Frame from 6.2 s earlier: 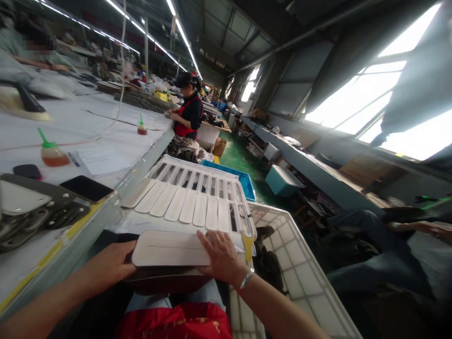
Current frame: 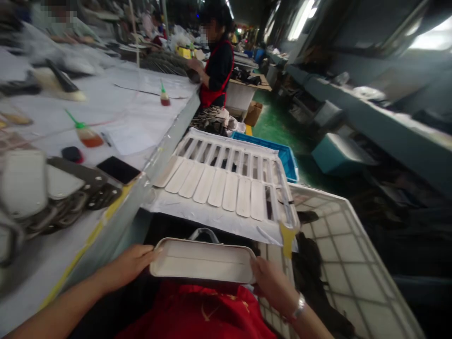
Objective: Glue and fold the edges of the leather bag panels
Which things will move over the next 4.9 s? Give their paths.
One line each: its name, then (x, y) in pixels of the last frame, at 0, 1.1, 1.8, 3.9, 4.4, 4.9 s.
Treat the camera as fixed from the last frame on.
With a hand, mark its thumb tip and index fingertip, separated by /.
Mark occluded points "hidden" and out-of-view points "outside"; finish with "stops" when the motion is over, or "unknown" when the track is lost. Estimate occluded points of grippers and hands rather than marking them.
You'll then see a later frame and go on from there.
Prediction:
white oblong bag panel with dark leather sides: (203, 262) (204, 262) (203, 263) (198, 262) (198, 266) (207, 275)
right hand: (249, 261)/(249, 276) (249, 262)/(252, 277) (252, 262)/(252, 277) (239, 260)/(245, 261) (245, 260)/(243, 240) (245, 262)/(237, 261)

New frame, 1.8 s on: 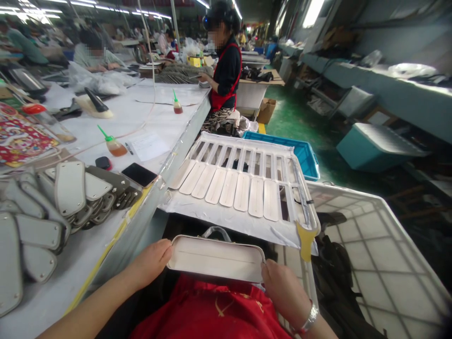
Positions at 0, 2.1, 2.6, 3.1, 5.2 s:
white oblong bag panel with dark leather sides: (215, 260) (210, 259) (211, 263) (218, 271) (202, 263)
left hand: (173, 245)/(170, 256) (180, 246)/(178, 254) (193, 249)/(201, 233) unknown
right hand: (265, 263)/(265, 278) (251, 260)/(258, 262) (257, 260)/(255, 240) (257, 262)/(249, 260) (204, 243)/(200, 241)

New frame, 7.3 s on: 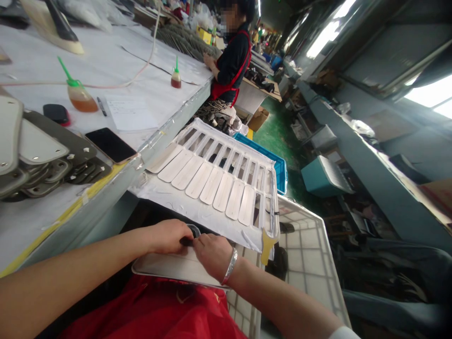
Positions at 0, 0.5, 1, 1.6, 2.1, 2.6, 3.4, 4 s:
right hand: (197, 251)/(195, 247) (196, 250)/(194, 247) (195, 250)/(195, 249) (195, 242)/(195, 247) (191, 251)/(195, 249) (189, 243)/(192, 245) (201, 254)/(201, 254) (200, 260)/(198, 255)

